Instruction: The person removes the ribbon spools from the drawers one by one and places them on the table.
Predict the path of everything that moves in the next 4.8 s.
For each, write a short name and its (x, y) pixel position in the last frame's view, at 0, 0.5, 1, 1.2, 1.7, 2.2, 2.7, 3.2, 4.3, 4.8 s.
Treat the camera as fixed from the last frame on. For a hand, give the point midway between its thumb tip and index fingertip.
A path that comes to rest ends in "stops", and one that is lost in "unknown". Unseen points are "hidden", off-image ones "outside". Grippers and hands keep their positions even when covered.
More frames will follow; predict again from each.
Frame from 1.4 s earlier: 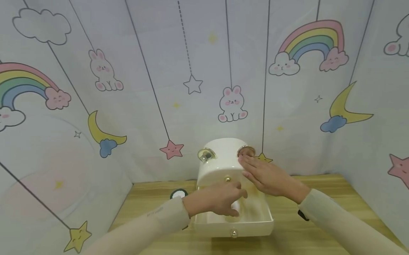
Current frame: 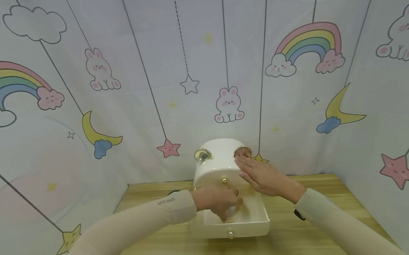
cream ribbon spool: (232, 210) (232, 209) (233, 210) (233, 210) (235, 209) (235, 206) (228, 203) (209, 197) (169, 187) (157, 190)
left hand: (228, 212) (228, 212) (228, 212) (229, 211) (232, 208) (233, 205) (227, 202) (209, 197) (169, 186) (158, 191)

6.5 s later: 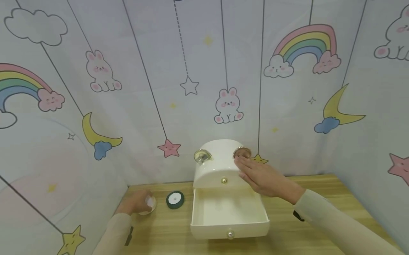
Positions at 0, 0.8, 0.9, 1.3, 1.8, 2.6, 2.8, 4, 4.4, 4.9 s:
left hand: (149, 200) (149, 198) (150, 197) (159, 188) (173, 183) (214, 213) (220, 220) (234, 243) (234, 243) (232, 238)

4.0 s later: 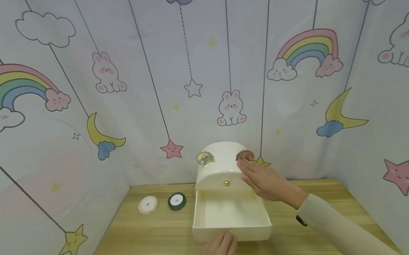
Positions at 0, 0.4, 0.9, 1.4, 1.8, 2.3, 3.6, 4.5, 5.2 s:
white rectangular drawer with gold knob: (232, 217) (232, 217) (231, 216) (230, 207) (229, 202) (228, 197) stops
left hand: (236, 245) (236, 245) (234, 239) (228, 216) (225, 208) (224, 198) (231, 204) (227, 209) (228, 208)

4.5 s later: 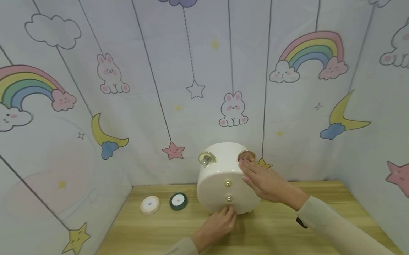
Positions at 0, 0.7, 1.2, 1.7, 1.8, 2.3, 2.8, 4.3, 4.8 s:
white curved-base drawer with gold knob: (229, 210) (229, 209) (230, 209) (229, 210) (229, 210) (231, 215) (231, 223) hidden (234, 231)
left hand: (228, 211) (229, 209) (229, 209) (229, 209) (229, 210) (230, 224) (231, 240) unknown

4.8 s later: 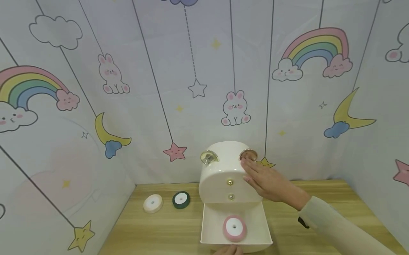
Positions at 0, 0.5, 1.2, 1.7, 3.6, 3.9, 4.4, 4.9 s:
pink ribbon spool: (235, 228) (235, 228) (235, 228) (235, 228) (240, 225) (240, 226) (242, 225) (242, 221)
left hand: outside (241, 253) (234, 231) (234, 223) (234, 230) (234, 232) (235, 230) (235, 228)

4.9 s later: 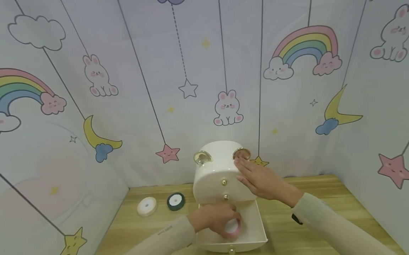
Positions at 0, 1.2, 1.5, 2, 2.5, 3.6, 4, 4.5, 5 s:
pink ribbon spool: (232, 227) (219, 222) (210, 219) (195, 219) (180, 222) (162, 226) stops
left hand: (230, 228) (219, 223) (210, 218) (196, 217) (182, 221) (165, 223) stops

